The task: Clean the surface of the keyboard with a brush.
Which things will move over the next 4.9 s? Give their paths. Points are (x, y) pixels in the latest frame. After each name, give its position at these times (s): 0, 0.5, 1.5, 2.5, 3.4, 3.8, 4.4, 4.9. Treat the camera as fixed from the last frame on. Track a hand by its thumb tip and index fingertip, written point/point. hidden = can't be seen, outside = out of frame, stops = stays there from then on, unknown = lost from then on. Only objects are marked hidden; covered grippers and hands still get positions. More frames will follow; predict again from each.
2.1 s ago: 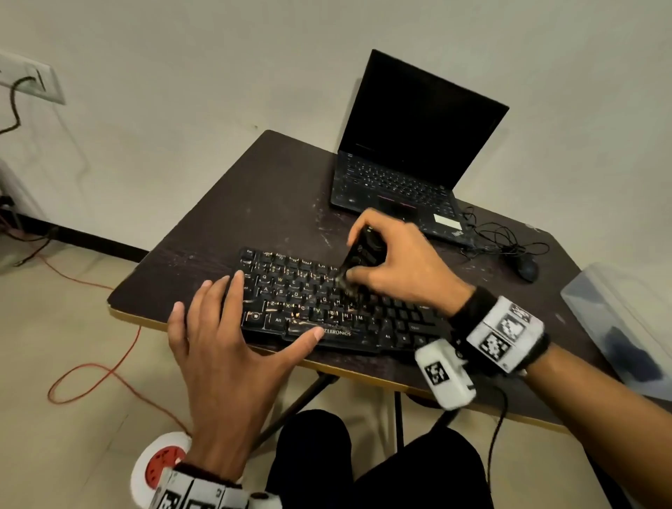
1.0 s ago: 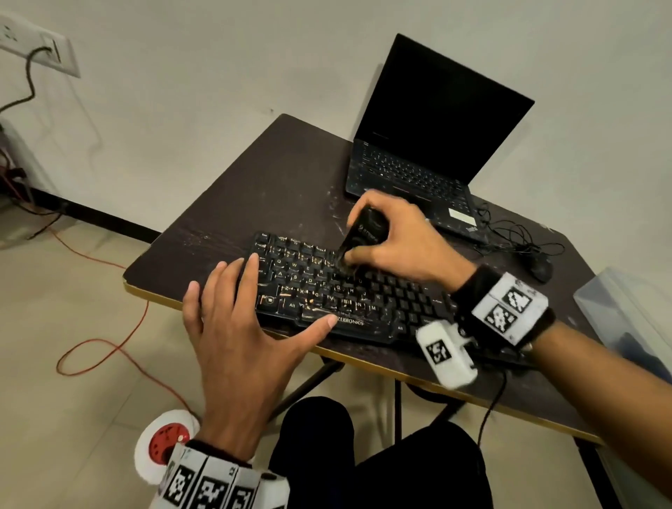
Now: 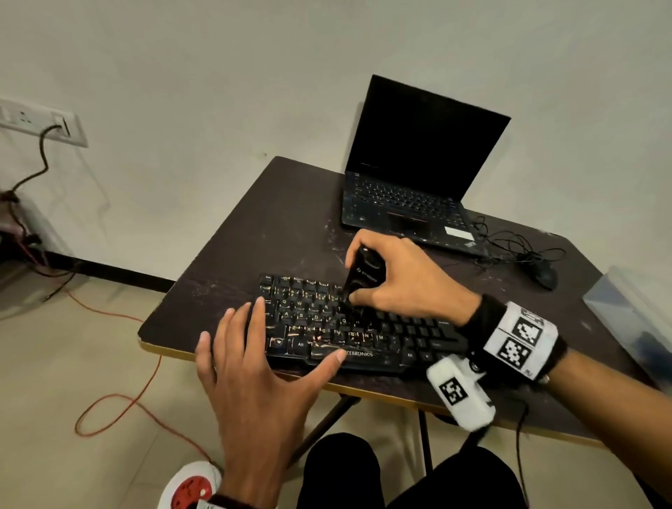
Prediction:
small black cleaning brush: (364, 278) (386, 271) (409, 264) (402, 318) (428, 320) (389, 345) (400, 304) (383, 323)
left hand: (344, 356)/(266, 306) (343, 356)/(267, 306) (343, 357)/(264, 308) (341, 355)/(261, 306) (341, 355)/(261, 307) (339, 354)/(258, 306) (339, 355)/(257, 308) (302, 355)/(251, 307)
right hand: (353, 294)/(353, 265) (376, 285)/(377, 257) (392, 282)/(398, 253) (389, 339)/(386, 306) (400, 339)/(415, 309) (371, 360)/(379, 327) (378, 323)/(388, 291) (366, 341)/(372, 307)

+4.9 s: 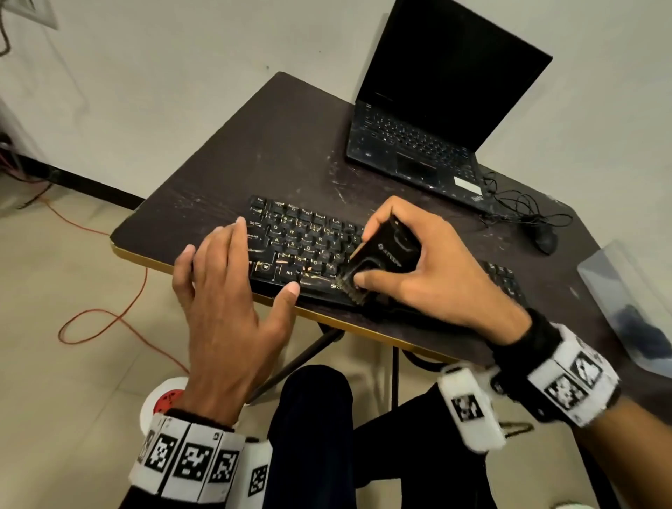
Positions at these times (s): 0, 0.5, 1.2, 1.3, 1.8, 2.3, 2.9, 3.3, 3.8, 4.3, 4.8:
small black cleaning brush: (381, 258) (381, 246) (353, 249) (356, 236) (335, 235) (333, 235) (334, 249) (367, 212) (378, 219) (370, 250) (393, 208)
left hand: (291, 282)/(239, 226) (275, 272)/(240, 224) stops
right hand: (360, 276)/(372, 239) (356, 271)/(369, 234) (337, 269)/(343, 233) (337, 264)/(341, 227) (319, 262)/(320, 224) (322, 264)/(314, 228) (333, 269)/(318, 240) (355, 246)/(351, 210) (362, 248)/(362, 213) (359, 275)/(355, 241) (373, 237)/(379, 202)

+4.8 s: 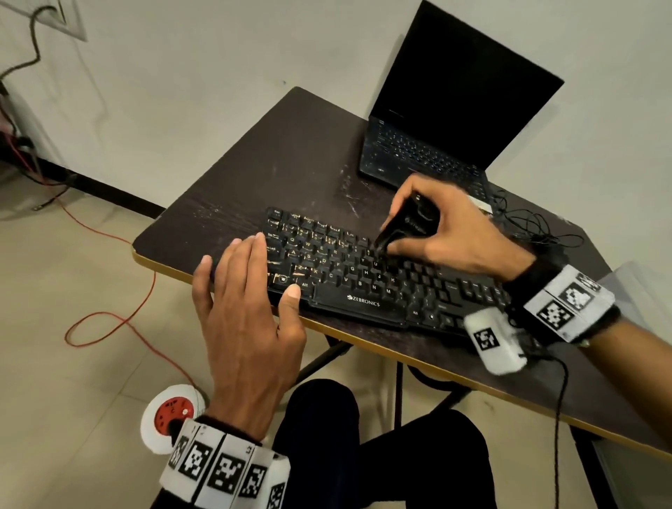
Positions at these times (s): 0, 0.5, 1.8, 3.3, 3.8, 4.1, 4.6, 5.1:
small black cleaning brush: (407, 224) (388, 229) (375, 208) (359, 203) (353, 210) (347, 202) (343, 202) (345, 213)
right hand: (387, 252)/(393, 217) (372, 255)/(374, 220) (362, 236)/(363, 202) (343, 198)/(358, 188) (337, 212)/(353, 199) (332, 201)/(350, 188) (328, 205)/(346, 196) (329, 213)/(349, 200)

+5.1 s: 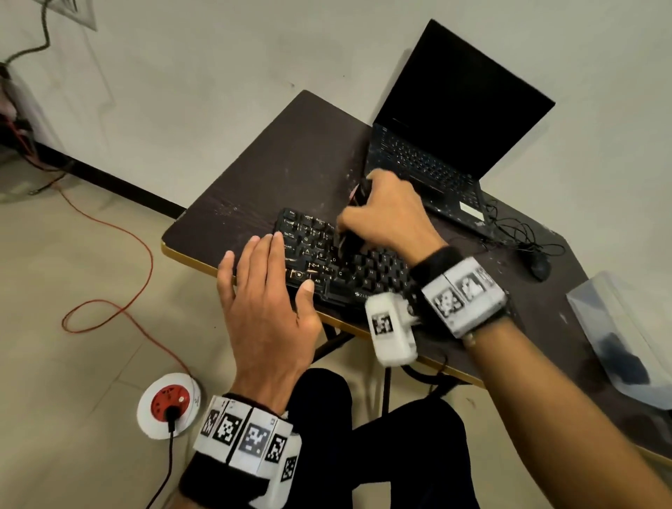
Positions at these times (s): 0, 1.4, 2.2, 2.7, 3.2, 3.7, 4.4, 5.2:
small black cleaning brush: (355, 217) (353, 227) (357, 235) (353, 256) (345, 243) (348, 224) (350, 214) (353, 198)
right hand: (341, 217)/(359, 206) (337, 242)/(347, 213) (347, 263)/(342, 235) (350, 276)/(334, 250) (335, 265)/(326, 238) (335, 249)/(335, 219) (338, 234)/(340, 206) (338, 218)/(346, 188)

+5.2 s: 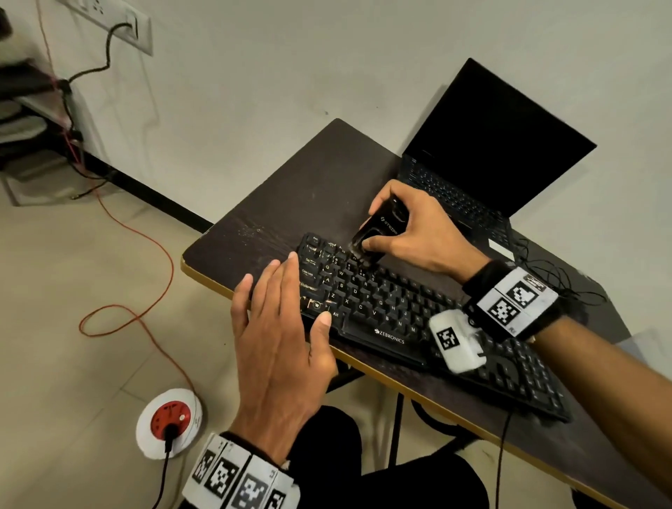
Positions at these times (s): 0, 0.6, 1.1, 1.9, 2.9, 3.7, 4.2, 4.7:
small black cleaning brush: (380, 229) (373, 240) (363, 240) (368, 228) (354, 221) (346, 210) (333, 209) (330, 221)
right hand: (362, 248)/(373, 218) (358, 254)/(368, 225) (347, 254)/(356, 225) (350, 246)/(359, 217) (337, 239)/(345, 209) (329, 231)/(334, 200) (320, 229)/(325, 197) (319, 238)/(322, 205)

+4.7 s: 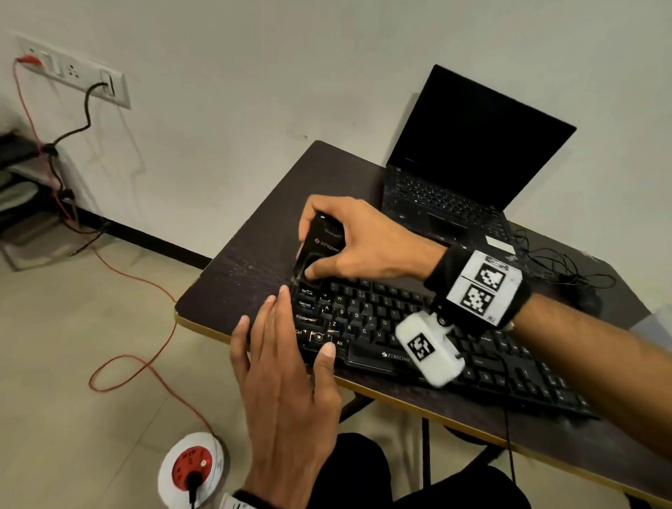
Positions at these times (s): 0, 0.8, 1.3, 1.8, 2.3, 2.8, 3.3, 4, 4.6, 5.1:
small black cleaning brush: (319, 248) (341, 257) (350, 273) (356, 278) (371, 285) (360, 267) (348, 248) (327, 249) (341, 252) (372, 293)
left hand: (324, 341)/(286, 290) (330, 341)/(292, 293) (328, 340)/(291, 291) (327, 342)/(289, 293) (328, 342)/(289, 293) (329, 343)/(290, 294) (329, 344)/(289, 294) (330, 344)/(284, 292) (327, 343)/(286, 294) (281, 347)/(302, 290)
right hand: (311, 267)/(309, 234) (332, 277)/(330, 247) (337, 295)/(337, 263) (342, 301)/(343, 266) (357, 308)/(358, 273) (343, 296)/(344, 261) (331, 279)/(334, 245) (314, 278)/(314, 242) (324, 283)/(327, 246) (353, 318)/(357, 283)

